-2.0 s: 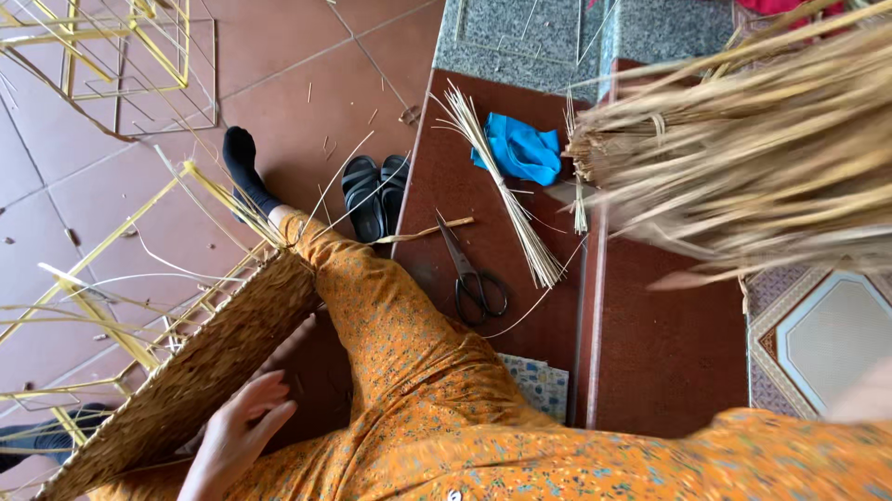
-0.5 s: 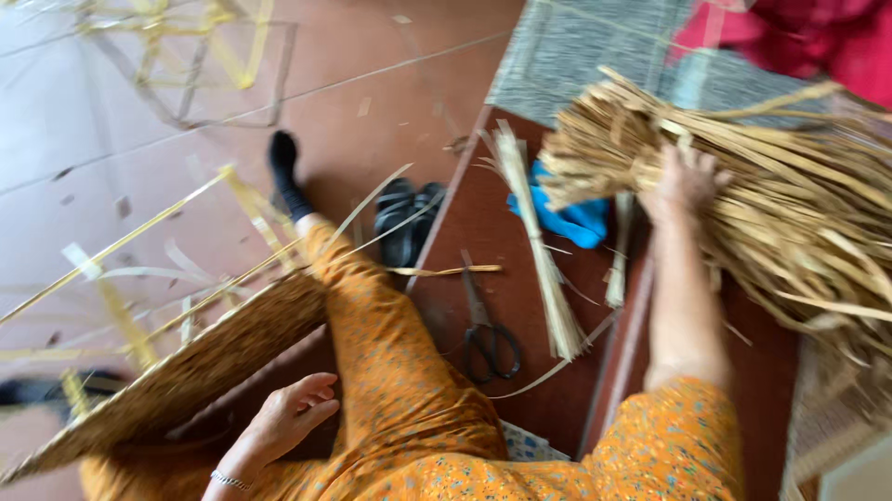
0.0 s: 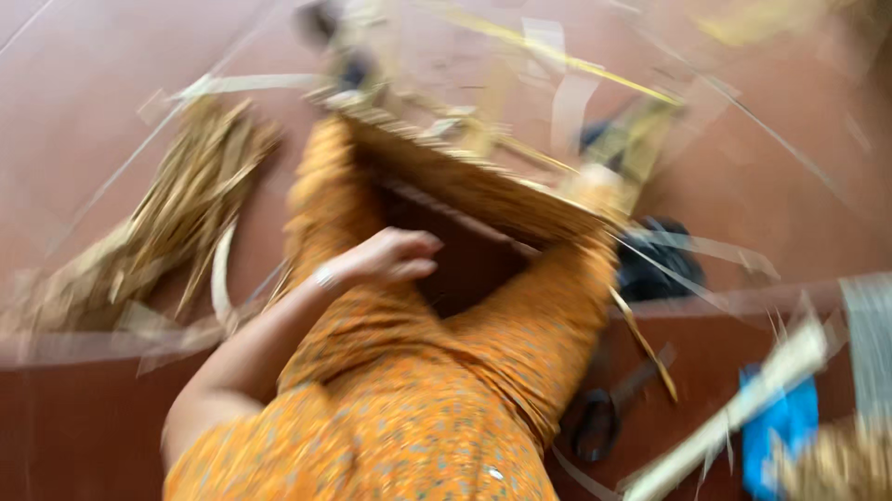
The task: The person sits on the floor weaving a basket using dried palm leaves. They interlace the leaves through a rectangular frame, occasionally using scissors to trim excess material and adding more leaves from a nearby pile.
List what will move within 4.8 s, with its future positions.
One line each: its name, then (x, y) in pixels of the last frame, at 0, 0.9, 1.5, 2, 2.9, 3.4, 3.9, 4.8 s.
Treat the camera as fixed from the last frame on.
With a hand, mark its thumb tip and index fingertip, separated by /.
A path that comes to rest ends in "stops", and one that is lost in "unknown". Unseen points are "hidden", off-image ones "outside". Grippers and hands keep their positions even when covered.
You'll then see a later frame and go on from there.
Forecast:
loose bundle of dried leaves: (160, 223) (160, 223) (160, 223) (164, 235) (186, 244) (160, 215) (221, 255) (463, 265)
small bunch of dried leaf strips: (237, 309) (237, 309) (298, 269) (235, 272) hidden hidden hidden hidden
left hand: (426, 268)/(433, 247) (275, 258)/(224, 232) (322, 250)/(309, 222) (315, 253)/(247, 203) (292, 215)/(243, 186) (266, 216)/(265, 201) (297, 306)/(319, 242) (432, 269)/(447, 268)

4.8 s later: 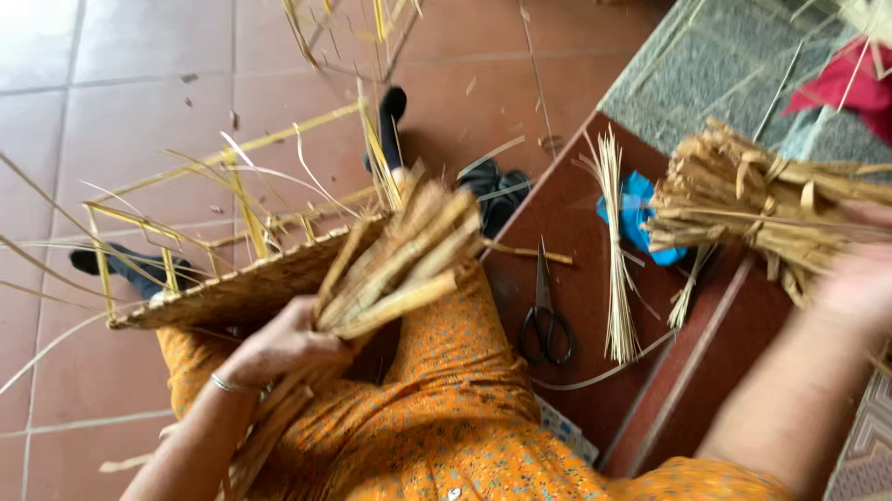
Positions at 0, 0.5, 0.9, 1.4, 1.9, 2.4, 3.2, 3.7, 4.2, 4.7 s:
loose bundle of dried leaves: (328, 327) (358, 332) (373, 369) (390, 369) (391, 368) (386, 365) (378, 372) (351, 336) (355, 344) (359, 342)
single dried leaf strip: (530, 252) (530, 252) (530, 252) (530, 252) (530, 252) (530, 252) (530, 252) (524, 257) (564, 262) (566, 255)
left hand: (348, 346)/(361, 334) (384, 343)/(400, 300) (416, 372)/(411, 333) (457, 321)/(459, 300) (469, 307)/(469, 289) (494, 317)/(492, 305) (454, 365)/(439, 315) (401, 325)/(393, 289) (402, 340)/(397, 303) (400, 328)/(393, 299)
right hand: outside (484, 354)/(476, 320) (474, 360)/(466, 317) (485, 345)/(483, 313) (478, 343)/(476, 317) (467, 348)/(471, 317) (434, 362)/(433, 330) (511, 249)/(511, 252) (568, 266)/(571, 263) (550, 292)/(572, 281)

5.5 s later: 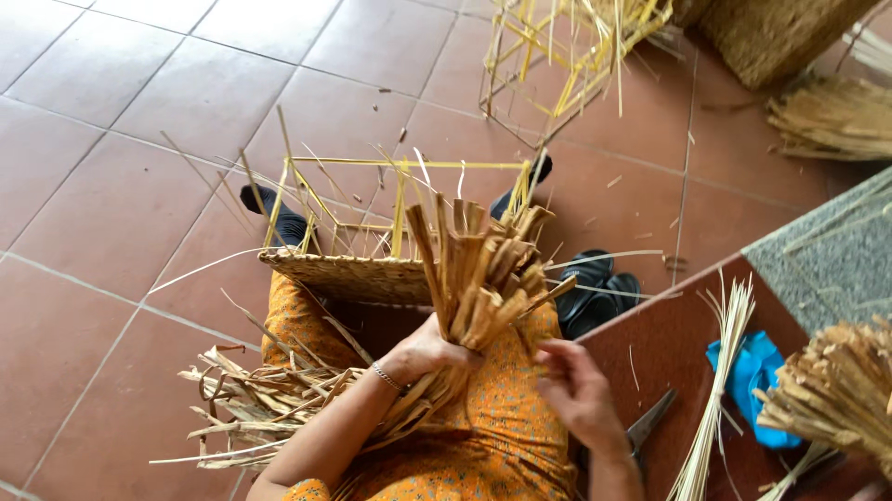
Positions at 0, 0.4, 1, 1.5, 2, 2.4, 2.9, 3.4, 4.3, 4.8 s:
loose bundle of dried leaves: (418, 365) (428, 367) (462, 335) (434, 353) (434, 344) (414, 369) (381, 376) (382, 367) (377, 370) (376, 374)
single dried leaf strip: (551, 295) hidden hidden hidden hidden (486, 335) (507, 351) (502, 354) (496, 359) (494, 363)
left hand: (479, 364)/(491, 314) (508, 369)/(526, 327) (518, 323)/(517, 299) (524, 378)/(526, 366) (489, 358)/(479, 296) (497, 356)/(494, 327) (487, 376)/(497, 352) (489, 367)/(491, 348) (485, 362)/(485, 351) (484, 375)/(482, 367)
right hand: (542, 385)/(542, 354) (565, 345)/(557, 330) (530, 320)/(528, 311) (552, 336)/(550, 326) (499, 335)/(492, 334) (508, 393)/(509, 383) (500, 367)/(500, 366) (491, 363)/(495, 359) (490, 369)/(493, 364) (490, 372)/(493, 371)

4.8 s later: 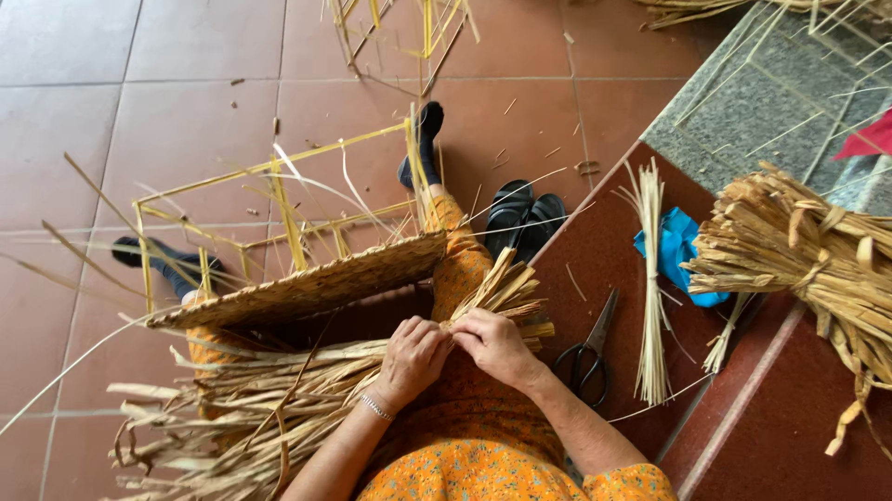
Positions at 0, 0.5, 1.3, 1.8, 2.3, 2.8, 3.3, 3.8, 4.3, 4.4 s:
loose bundle of dried leaves: (348, 379) (351, 384) (393, 361) outside outside (882, 272) (760, 219) stops
single dried leaf strip: (447, 331) (458, 341) (483, 325) (621, 303) (742, 284) (848, 267) hidden hidden hidden hidden
black-handled scissors: (590, 351) (590, 351) (590, 351) (590, 351) (590, 351) (590, 351) (590, 351) (602, 344) (533, 283) (493, 250)
partly woven rectangular basket frame: (307, 285) (307, 285) (307, 285) (307, 285) (307, 285) (307, 285) (307, 285) (334, 282) stops
left hand: (449, 340)/(444, 334) (440, 330)/(430, 332) (448, 375)/(447, 300) (352, 324)/(351, 296) (371, 334)/(373, 320) (368, 349)/(374, 332) (362, 343)/(360, 330) (231, 313)/(203, 318) (209, 274)/(181, 281) (213, 276)/(182, 285)
right hand: (454, 335)/(457, 332) (471, 351)/(484, 354) (451, 348)/(438, 311) outside outside (843, 306)/(873, 259) (617, 354)/(625, 355) (600, 345)/(616, 335) (556, 265)/(546, 248) (515, 240)/(509, 223)

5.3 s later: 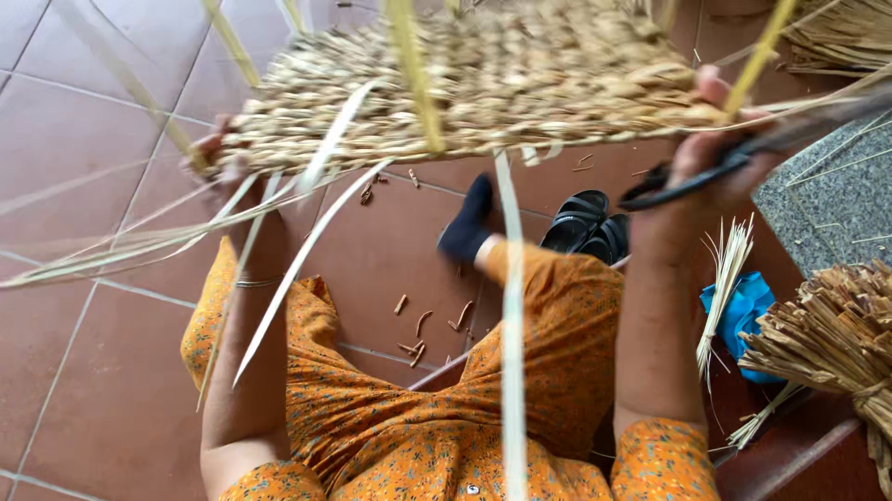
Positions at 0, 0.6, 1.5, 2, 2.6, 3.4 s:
black-handled scissors: (746, 150) (745, 166) (674, 222) (649, 230) (665, 227) (659, 239)
partly woven rectangular basket frame: (467, 90) (540, 168) (548, 146) (549, 138) stops
pair of black sandals: (588, 230) (588, 230) (588, 230) (588, 230) (590, 237) (469, 230)
left hand: (243, 152)/(236, 141) (404, 160)/(390, 158) (428, 156)/(407, 155) (473, 258)/(474, 252) (562, 294)/(585, 276) (470, 248)/(470, 248)
right hand: (701, 126)/(733, 113) (701, 171)/(729, 173) (651, 236)/(664, 231) (611, 248)/(641, 241) (627, 253)/(672, 261) (646, 245)/(682, 243)

